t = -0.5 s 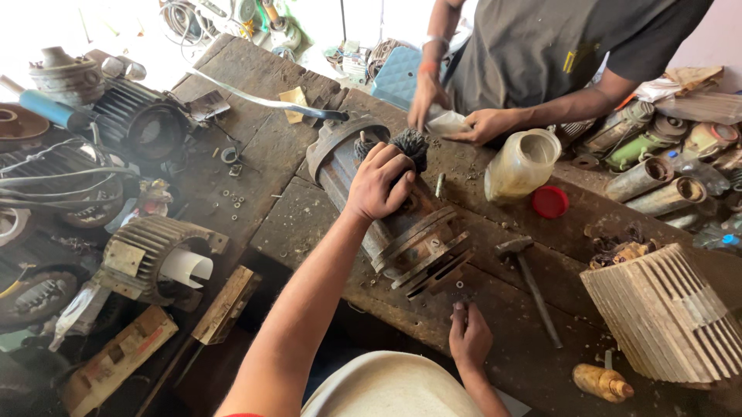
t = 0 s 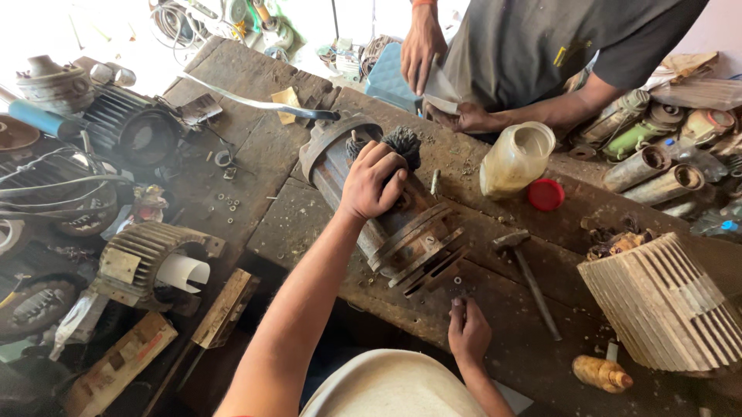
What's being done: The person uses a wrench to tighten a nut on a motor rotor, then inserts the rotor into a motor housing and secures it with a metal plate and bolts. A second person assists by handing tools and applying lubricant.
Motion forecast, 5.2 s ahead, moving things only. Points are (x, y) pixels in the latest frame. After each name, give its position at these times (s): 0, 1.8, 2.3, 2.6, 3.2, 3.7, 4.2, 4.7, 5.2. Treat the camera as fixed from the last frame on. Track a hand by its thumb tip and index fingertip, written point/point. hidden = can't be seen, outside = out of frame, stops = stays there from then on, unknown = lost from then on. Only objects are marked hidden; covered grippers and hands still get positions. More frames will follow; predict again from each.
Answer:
left hand: (404, 174)/(403, 171) (392, 169)/(387, 152) (410, 178)/(409, 172) stops
right hand: (457, 302)/(456, 306) (450, 287)/(453, 295) (463, 306)/(464, 305) stops

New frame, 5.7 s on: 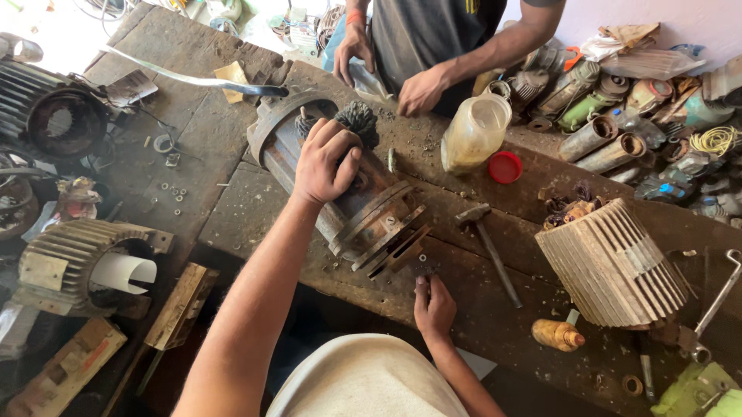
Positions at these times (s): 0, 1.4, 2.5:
right hand: (421, 278)/(422, 283) (450, 233)/(452, 228) (418, 201)/(418, 190)

